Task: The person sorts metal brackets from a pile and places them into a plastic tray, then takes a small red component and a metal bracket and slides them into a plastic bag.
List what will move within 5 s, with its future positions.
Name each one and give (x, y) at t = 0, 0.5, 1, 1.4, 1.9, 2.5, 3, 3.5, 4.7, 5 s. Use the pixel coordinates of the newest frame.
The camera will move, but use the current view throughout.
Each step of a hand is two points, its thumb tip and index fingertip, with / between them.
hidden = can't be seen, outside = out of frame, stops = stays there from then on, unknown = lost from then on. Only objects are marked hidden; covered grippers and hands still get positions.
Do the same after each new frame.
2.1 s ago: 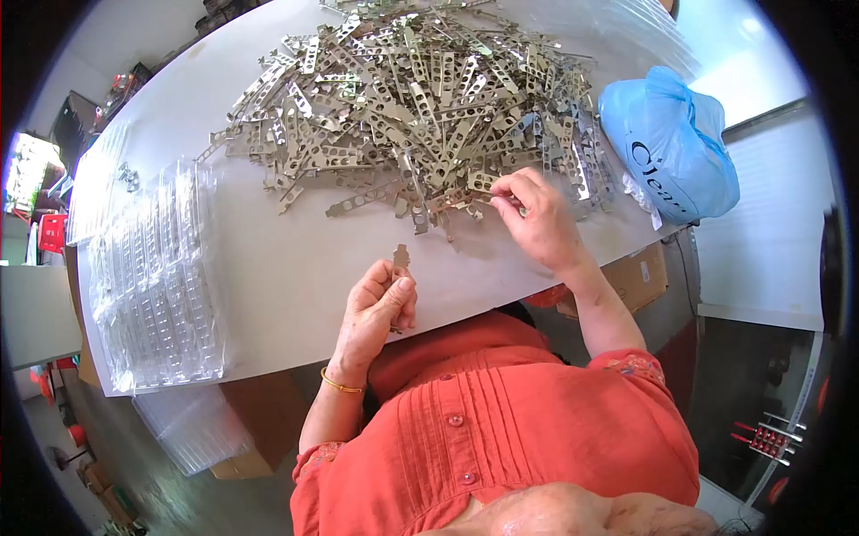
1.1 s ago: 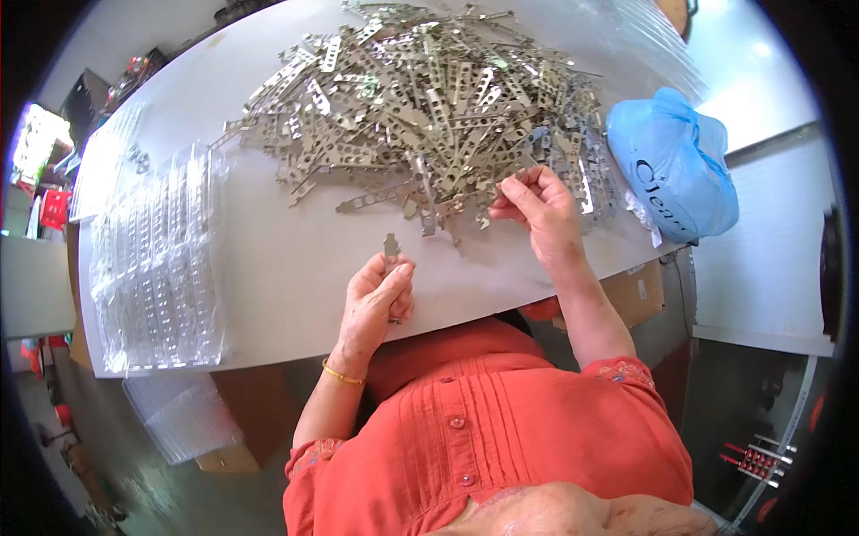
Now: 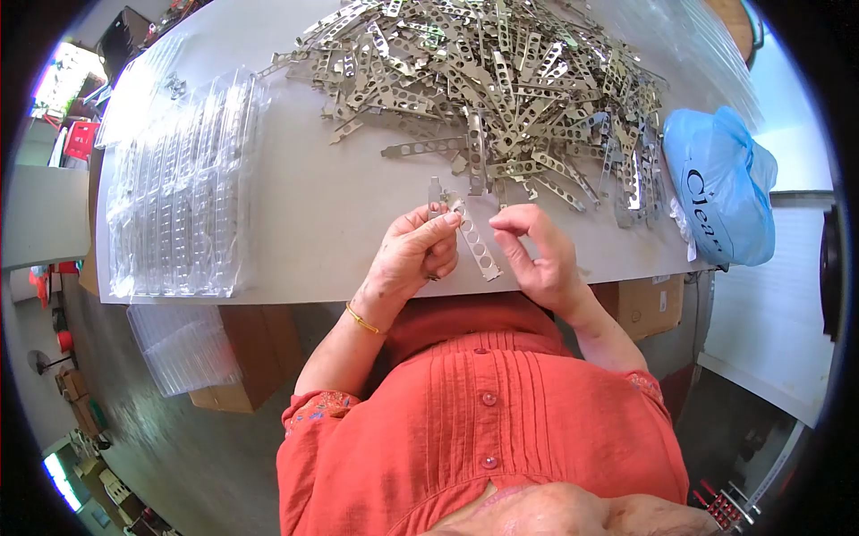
perforated metal bracket: (435, 225) (435, 219) (454, 224) stops
perforated metal bracket: (475, 241) (480, 224) (485, 219) (484, 222) (486, 229) (481, 228) (479, 223) hidden (476, 224) (472, 224)
left hand: (453, 215)/(455, 221) (440, 203)/(449, 205) (453, 210)/(457, 213) (455, 209)/(460, 215) (448, 208)/(457, 210) (447, 210)/(456, 211) (446, 209)/(456, 209) (446, 207)/(456, 209) (439, 201)/(451, 207) (440, 202)/(453, 207)
right hand: (497, 248)/(498, 233) (479, 237)/(482, 235) (485, 226)/(486, 219) (484, 222)/(486, 218) (487, 237)/(489, 237) (481, 237)/(485, 240) (480, 232)/(481, 232) unknown

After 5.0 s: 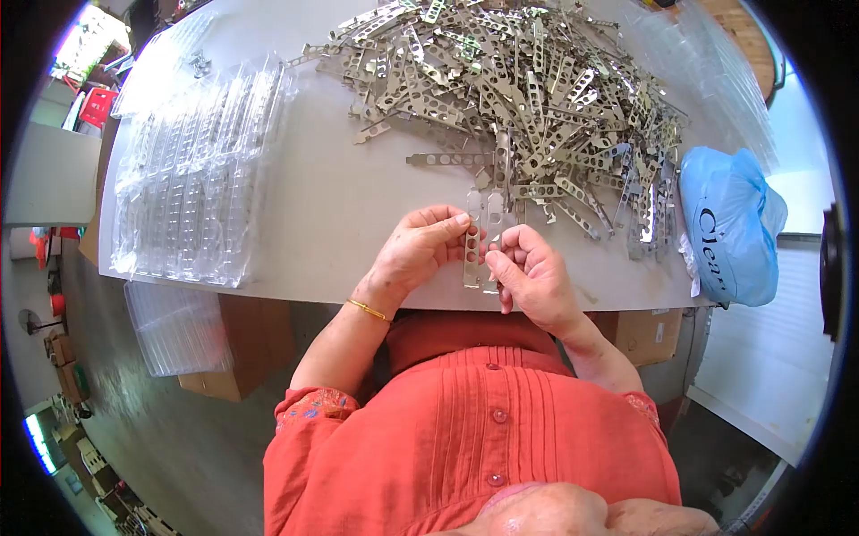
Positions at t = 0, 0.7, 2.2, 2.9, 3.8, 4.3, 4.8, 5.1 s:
perforated metal bracket: (472, 240) (472, 240) (483, 266) (485, 254) (474, 253) (467, 246) stops
perforated metal bracket: (493, 243) (488, 243) (496, 266) (502, 264) (495, 243) (487, 242) stops
left hand: (463, 216)/(474, 222) (463, 216)/(473, 223) (478, 239)/(489, 240) (485, 247)/(489, 240) (459, 226)/(467, 232) stops

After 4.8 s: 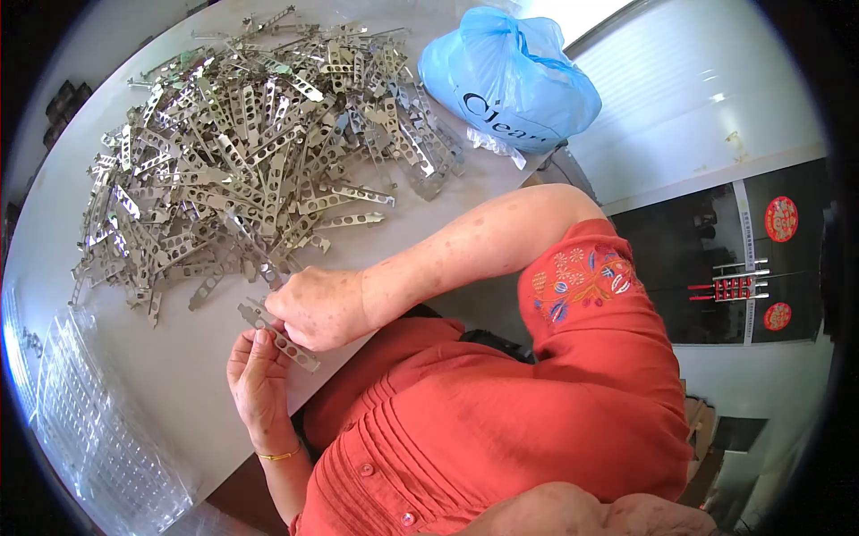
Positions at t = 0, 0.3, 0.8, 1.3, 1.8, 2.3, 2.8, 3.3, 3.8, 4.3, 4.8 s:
perforated metal bracket: (278, 338) (279, 339) (283, 340) (287, 342) (291, 344) (284, 341) (287, 343) (284, 340) (321, 331) (365, 312) (417, 272)
perforated metal bracket: (286, 328) (289, 326) (296, 322) (302, 323) (305, 327) (294, 330) (293, 337) (296, 322) (322, 331) (366, 313) (418, 272)
right hand: (294, 329)/(298, 318) (294, 321)/(297, 313) (289, 319)/(298, 323) (297, 318)/(302, 322) (296, 317)/(305, 324) (291, 326)/(304, 331) (288, 331)/(302, 335) (296, 319)/(310, 324) (375, 294)/(369, 289) (491, 173)/(485, 166) (495, 175)/(485, 165)

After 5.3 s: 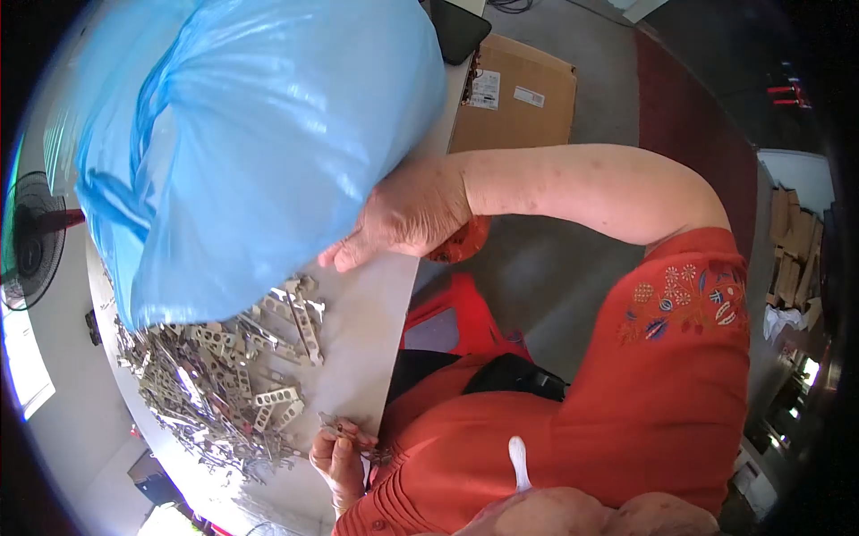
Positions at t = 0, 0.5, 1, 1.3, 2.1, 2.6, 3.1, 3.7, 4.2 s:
perforated metal bracket: (354, 440) (349, 431) (348, 434) (349, 433) (346, 448) (323, 502) (319, 504) (323, 500) (323, 499)
perforated metal bracket: (356, 440) (350, 432) (350, 434) (350, 433) (348, 447) (324, 501) stops
left hand: (344, 440)/(349, 439) (341, 436)/(347, 431) (340, 436)/(343, 430) (341, 437)/(346, 432) (329, 446)/(340, 433) (308, 499)/(309, 496) (307, 508)/(308, 506) (309, 497)/(312, 494) (311, 495)/(314, 493)
right hand: (368, 264)/(344, 266) (379, 240)/(359, 247) (371, 241)/(359, 247) unknown

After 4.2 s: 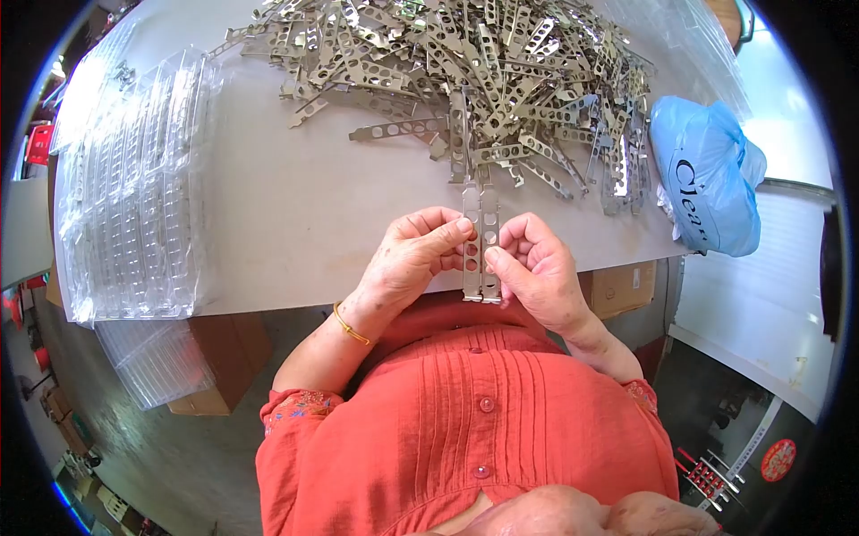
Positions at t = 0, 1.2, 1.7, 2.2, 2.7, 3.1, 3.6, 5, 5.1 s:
perforated metal bracket: (471, 245) (444, 229) (435, 226) (449, 243) (481, 270) (491, 264) (485, 283) (498, 272) (499, 274)
perforated metal bracket: (490, 245) (504, 238) (488, 238) (495, 249) (500, 263) (496, 266) (490, 283) (500, 273) (501, 275)
left hand: (462, 222)/(473, 227) (431, 203)/(447, 219) (431, 206)/(457, 203) (447, 217)/(463, 221) (491, 233)/(501, 235) (496, 246)/(498, 240) (495, 278)/(494, 281) (508, 264)/(506, 273) (509, 266)/(506, 276)
right hand: (493, 254)/(501, 246) (506, 247)/(513, 241) (493, 250)/(500, 241) (501, 257)/(506, 251) (508, 255)/(509, 259) (499, 255)/(488, 249) (509, 267)/(508, 258) (753, 182)/(751, 176) (744, 176)/(745, 173)

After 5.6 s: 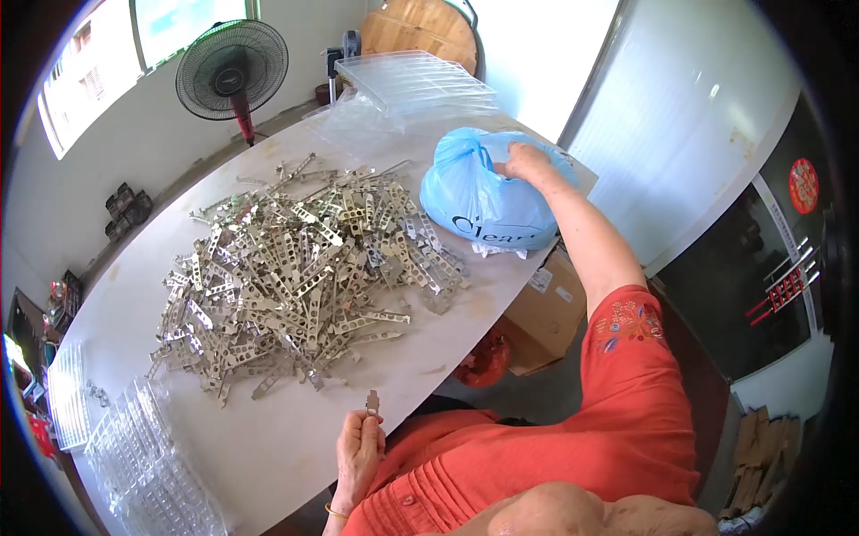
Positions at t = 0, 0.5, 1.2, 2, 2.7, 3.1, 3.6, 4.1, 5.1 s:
perforated metal bracket: (372, 425) (365, 424) (337, 417) (306, 416) (298, 431) (303, 427) (301, 428) (314, 425) (340, 429)
perforated metal bracket: (373, 425) (367, 424) (338, 416) (307, 416) (299, 431) (304, 427) (302, 427) (315, 425) (341, 428)
small clear plastic bag: hidden (510, 140) (350, 308) (336, 361) (328, 374) (337, 371) (334, 374) (349, 365) (357, 367)
left hand: (373, 419)/(381, 424) (367, 417)/(375, 423) (333, 412)/(351, 410) (302, 412)/(314, 409) (295, 426)/(305, 423) (298, 421)/(309, 416) (293, 424)/(303, 416) (306, 422)/(314, 413) (340, 434)/(330, 415)
right hand: (502, 169)/(513, 156) (517, 140)/(527, 125) (369, 288)/(371, 281) (329, 368)/(332, 361) (348, 344)/(354, 346) (350, 351)/(354, 352) (356, 337)/(357, 351) (343, 378)/(341, 374) (347, 403)/(347, 402)

